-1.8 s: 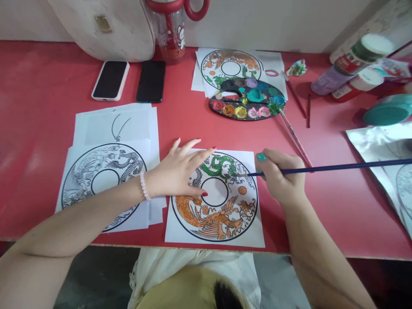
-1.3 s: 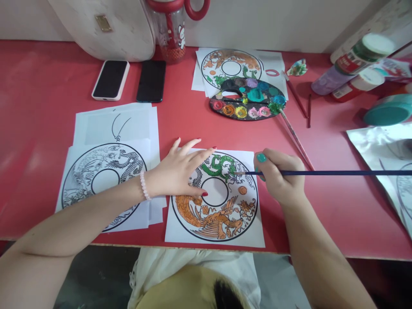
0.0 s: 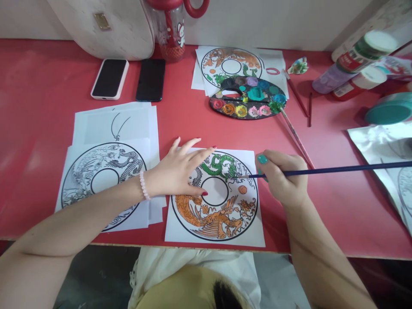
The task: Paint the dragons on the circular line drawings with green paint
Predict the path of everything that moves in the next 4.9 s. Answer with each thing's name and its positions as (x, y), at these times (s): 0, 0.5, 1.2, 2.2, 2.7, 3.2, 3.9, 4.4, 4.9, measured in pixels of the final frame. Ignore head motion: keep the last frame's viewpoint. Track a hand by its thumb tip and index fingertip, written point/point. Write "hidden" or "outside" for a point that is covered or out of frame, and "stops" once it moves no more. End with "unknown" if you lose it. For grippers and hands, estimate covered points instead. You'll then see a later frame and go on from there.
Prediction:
long dark blue paintbrush: (321, 171) (320, 172) (320, 174) (322, 173) (322, 176) (325, 173) (326, 172) (327, 172) (328, 167)
right hand: (259, 160)/(273, 177) (258, 161)/(269, 178) (257, 162)/(269, 180) (260, 162)/(275, 180) (255, 163)/(269, 182) (262, 160)/(279, 178) (260, 162)/(278, 179) (263, 160)/(282, 176) (262, 157)/(280, 175)

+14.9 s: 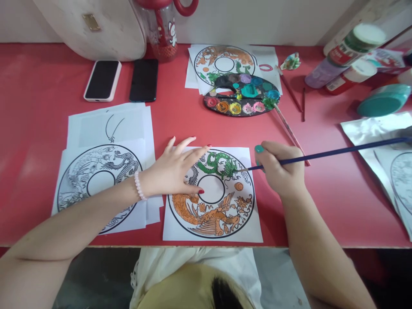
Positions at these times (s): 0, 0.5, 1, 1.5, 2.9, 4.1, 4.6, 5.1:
long dark blue paintbrush: (319, 155) (314, 156) (312, 187) (307, 190) (313, 192) (312, 192) (313, 191) (321, 194)
right hand: (254, 149)/(272, 168) (258, 145)/(273, 165) (277, 163)/(278, 182) (276, 166)/(280, 186) (275, 167)/(277, 189) (276, 167)/(277, 189) (280, 166)/(277, 187) (287, 168)/(279, 189)

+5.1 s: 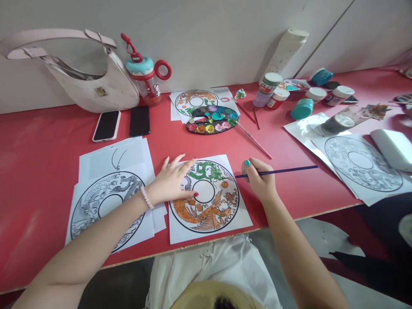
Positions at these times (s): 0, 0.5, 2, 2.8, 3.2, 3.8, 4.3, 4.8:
long dark blue paintbrush: (270, 172) (270, 172) (270, 173) (268, 174) (266, 175) (260, 177) stops
right hand: (246, 160)/(250, 177) (245, 160)/(249, 178) (242, 160)/(249, 176) (242, 161)/(247, 176) (238, 163)/(246, 176) (233, 168)/(240, 176) stops

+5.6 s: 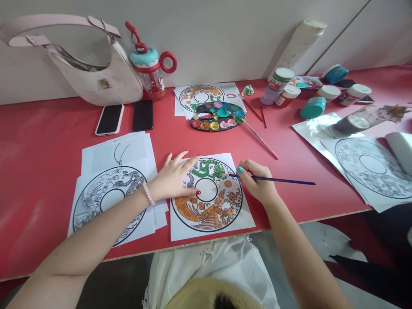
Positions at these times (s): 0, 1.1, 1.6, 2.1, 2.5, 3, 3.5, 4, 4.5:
long dark blue paintbrush: (267, 179) (261, 133) (264, 122) (262, 123) (277, 125) (273, 170) (279, 157) stops
right hand: (237, 168)/(247, 178) (238, 122)/(243, 128) (250, 110)/(253, 121) (247, 111)/(250, 119) (263, 105)/(248, 121) (236, 167)/(246, 174) (242, 153)/(255, 166) stops

